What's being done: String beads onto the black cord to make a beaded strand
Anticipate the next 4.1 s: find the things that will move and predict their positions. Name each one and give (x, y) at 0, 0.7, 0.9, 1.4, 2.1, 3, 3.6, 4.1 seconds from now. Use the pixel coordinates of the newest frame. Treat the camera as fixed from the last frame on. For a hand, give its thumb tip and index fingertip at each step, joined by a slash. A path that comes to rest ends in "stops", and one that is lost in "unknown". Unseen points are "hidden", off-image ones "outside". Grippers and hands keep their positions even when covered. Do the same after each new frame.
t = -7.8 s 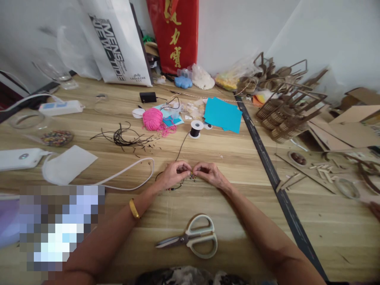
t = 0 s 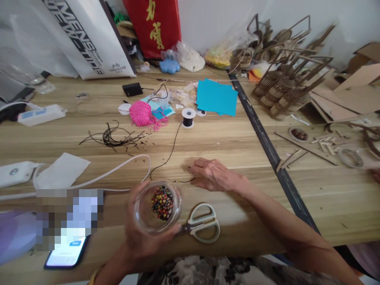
black beading cord: (154, 169) (154, 169) (154, 169) (154, 169) (155, 169) (155, 169) (154, 169) (166, 182)
clear round jar of colorful beads: (158, 207) (223, 188) (250, 182) (283, 184) stops
left hand: (178, 215)/(150, 181) (203, 203)/(203, 172) (186, 182)/(190, 174) (187, 182)/(186, 182) (187, 180)/(185, 184) (185, 175)/(185, 177) (178, 183)/(183, 181) (173, 168)/(175, 169)
right hand: (196, 184)/(189, 173) (217, 205)/(224, 173) (240, 195)/(254, 171) (266, 193)/(289, 175) (240, 186)/(240, 174) (193, 175)/(190, 176) (194, 181)/(192, 181) (194, 181)/(191, 181)

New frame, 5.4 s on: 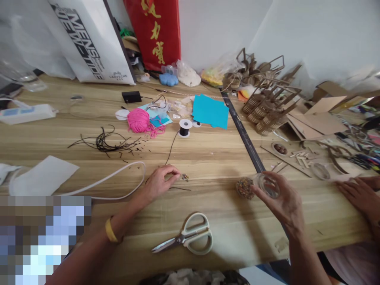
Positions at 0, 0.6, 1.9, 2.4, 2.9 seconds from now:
clear round jar of colorful beads: (257, 187) (182, 153) (171, 154) (174, 155) (177, 155)
left hand: (179, 175)/(180, 177) (168, 156)/(186, 163) (176, 152)/(180, 150) (182, 156)/(180, 156) (191, 160)/(180, 155)
right hand: (253, 186)/(262, 174) (181, 159)/(191, 140) (194, 149)/(182, 147) (195, 150)/(187, 151) (192, 153)/(186, 151)

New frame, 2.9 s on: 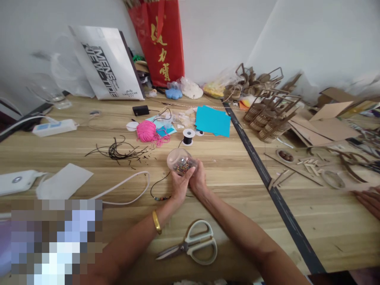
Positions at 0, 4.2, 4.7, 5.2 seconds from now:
clear round jar of colorful beads: (180, 162) (188, 161) stops
left hand: (194, 167)/(184, 162) (198, 172)/(181, 157) stops
right hand: (195, 160)/(189, 158) (204, 157)/(190, 160) unknown

